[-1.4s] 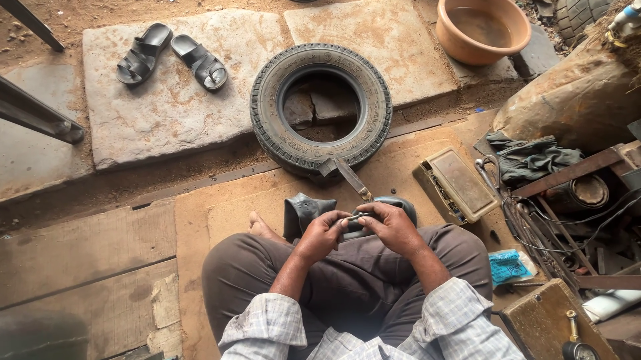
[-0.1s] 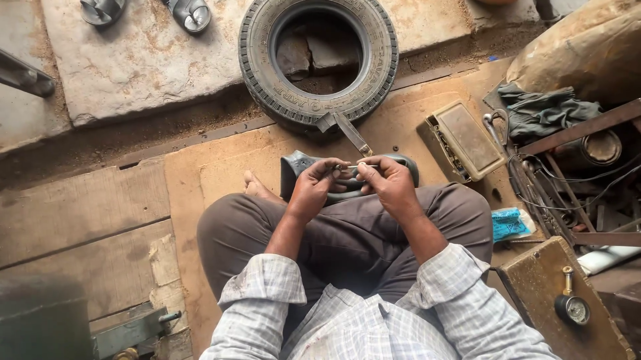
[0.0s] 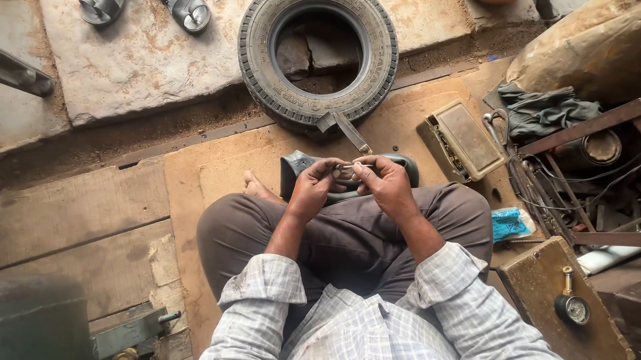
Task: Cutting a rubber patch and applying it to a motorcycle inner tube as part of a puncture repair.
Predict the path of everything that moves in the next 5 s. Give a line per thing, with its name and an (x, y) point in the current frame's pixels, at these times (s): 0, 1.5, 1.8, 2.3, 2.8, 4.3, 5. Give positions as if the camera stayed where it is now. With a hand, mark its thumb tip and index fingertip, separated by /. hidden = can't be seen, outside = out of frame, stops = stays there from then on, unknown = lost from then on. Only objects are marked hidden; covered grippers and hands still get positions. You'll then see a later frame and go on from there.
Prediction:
small metal valve key: (357, 166) (355, 182) (355, 185) (349, 191) (352, 180) (349, 173) (352, 174)
left hand: (337, 171)/(345, 164) (348, 183)/(350, 182) (349, 184)/(348, 183) (349, 183)/(346, 184) (347, 179)/(344, 183) (341, 171)/(340, 176) (340, 171)/(340, 176)
right hand: (358, 168)/(354, 164) (355, 187)/(356, 177) (355, 188)/(356, 183) (353, 196)/(358, 189) (360, 185)/(357, 182) (359, 171)/(361, 180) (362, 168)/(364, 183)

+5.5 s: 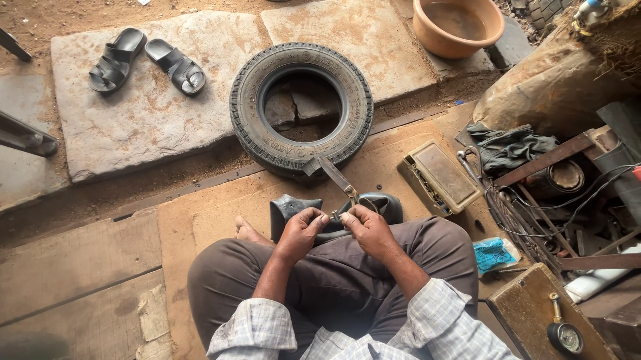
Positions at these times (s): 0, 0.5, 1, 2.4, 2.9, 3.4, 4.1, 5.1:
small metal valve key: (335, 217) (336, 217) (335, 222) (338, 213) (334, 219) (330, 220) (333, 231) (323, 226)
right hand: (344, 213)/(347, 225) (343, 213)/(345, 216) (344, 210)/(348, 230) (347, 214)/(346, 217) (344, 214)/(339, 213) (333, 219)/(334, 218) (340, 228)/(342, 226) (412, 203)/(415, 200)

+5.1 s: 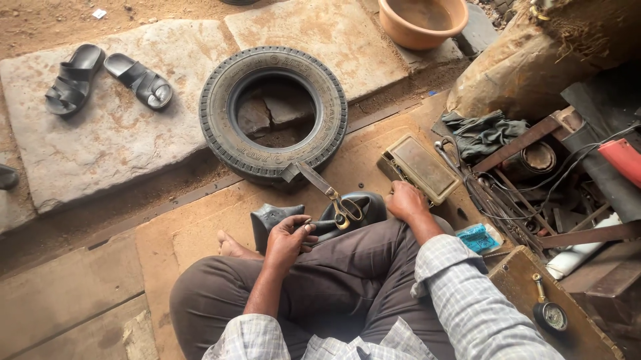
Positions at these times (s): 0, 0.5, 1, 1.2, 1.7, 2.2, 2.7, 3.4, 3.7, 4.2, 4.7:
small metal valve key: (306, 226) (303, 226) hidden hidden hidden hidden (290, 216) (302, 212) stops
black rubber inner tube: (322, 222) (322, 222) (312, 233) (313, 235) (302, 232) (299, 230) (303, 227) stops
left hand: (309, 225)/(309, 218) (307, 226)/(308, 217) (267, 211)/(262, 206) (241, 213)/(236, 209) (257, 217)/(256, 209) (282, 219)/(283, 212) (288, 219)/(289, 210) (290, 215)/(291, 212) stops
right hand: (392, 195)/(395, 192) (336, 216)/(332, 210) (334, 231)/(328, 231) (335, 236)/(329, 234) (324, 243)/(318, 241) (300, 218)/(298, 214) (296, 221)/(294, 213) (308, 214)/(308, 208) (305, 210)/(307, 210) (303, 206)/(311, 216) (305, 210)/(313, 222)

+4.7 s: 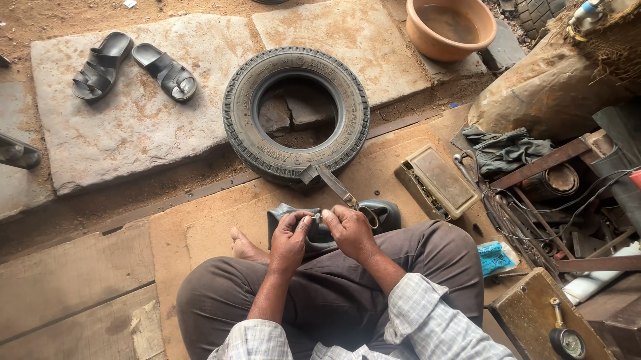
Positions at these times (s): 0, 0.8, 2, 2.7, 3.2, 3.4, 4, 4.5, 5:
small metal valve key: (317, 217) (307, 216) (298, 212) (319, 222) (322, 231) (326, 233) (324, 229) stops
left hand: (309, 217)/(312, 216) (296, 220)/(298, 219) (289, 215)/(292, 213) (307, 226)/(310, 226) (314, 235)/(317, 231) (313, 236)/(314, 233) (302, 239)/(309, 230) stops
right hand: (325, 214)/(331, 227) (299, 199)/(297, 201) (392, 240)/(385, 240) (319, 230)/(319, 214) (328, 238)/(323, 225) (327, 238)/(324, 229) (327, 220)/(329, 236) (318, 238)/(323, 228) (317, 237)/(318, 228)

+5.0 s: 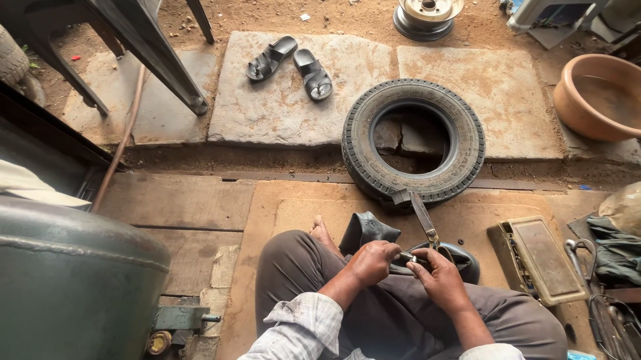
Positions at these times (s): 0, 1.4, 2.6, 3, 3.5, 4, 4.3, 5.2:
left hand: (391, 254)/(397, 253) (399, 255)/(403, 251) (398, 260)/(402, 257) (398, 259)/(407, 253) (400, 259)/(407, 253) (405, 260)/(405, 259) (404, 261)/(404, 259) (399, 261)/(403, 258)
right hand: (408, 262)/(411, 255) (417, 258)/(419, 262) (413, 268)/(418, 261) (423, 257)/(416, 272) (421, 259)/(415, 273) (417, 262)/(418, 262) (421, 260)/(416, 271) (423, 261)/(420, 266)

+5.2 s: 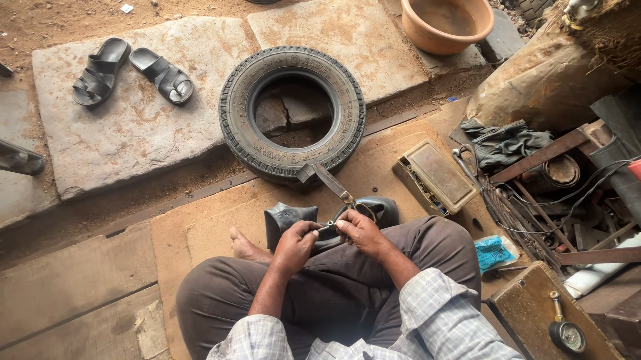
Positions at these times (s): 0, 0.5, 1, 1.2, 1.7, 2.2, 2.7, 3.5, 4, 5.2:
small metal valve key: (330, 224) (328, 226) (329, 229) (331, 232) (331, 230) (386, 175) (378, 192) (386, 190) stops
small brass valve stem: (320, 228) hidden hidden hidden (319, 235) (309, 234) (308, 234) (315, 226) (317, 225) (320, 228)
right hand: (338, 221)/(337, 226) (337, 222)/(338, 229) (337, 223)/(339, 233) (339, 231)/(337, 229) (336, 228)/(340, 238) (385, 166)/(384, 169) (380, 196)/(384, 190) (445, 168)/(443, 169) (422, 175)/(423, 175) (350, 205)/(350, 204)

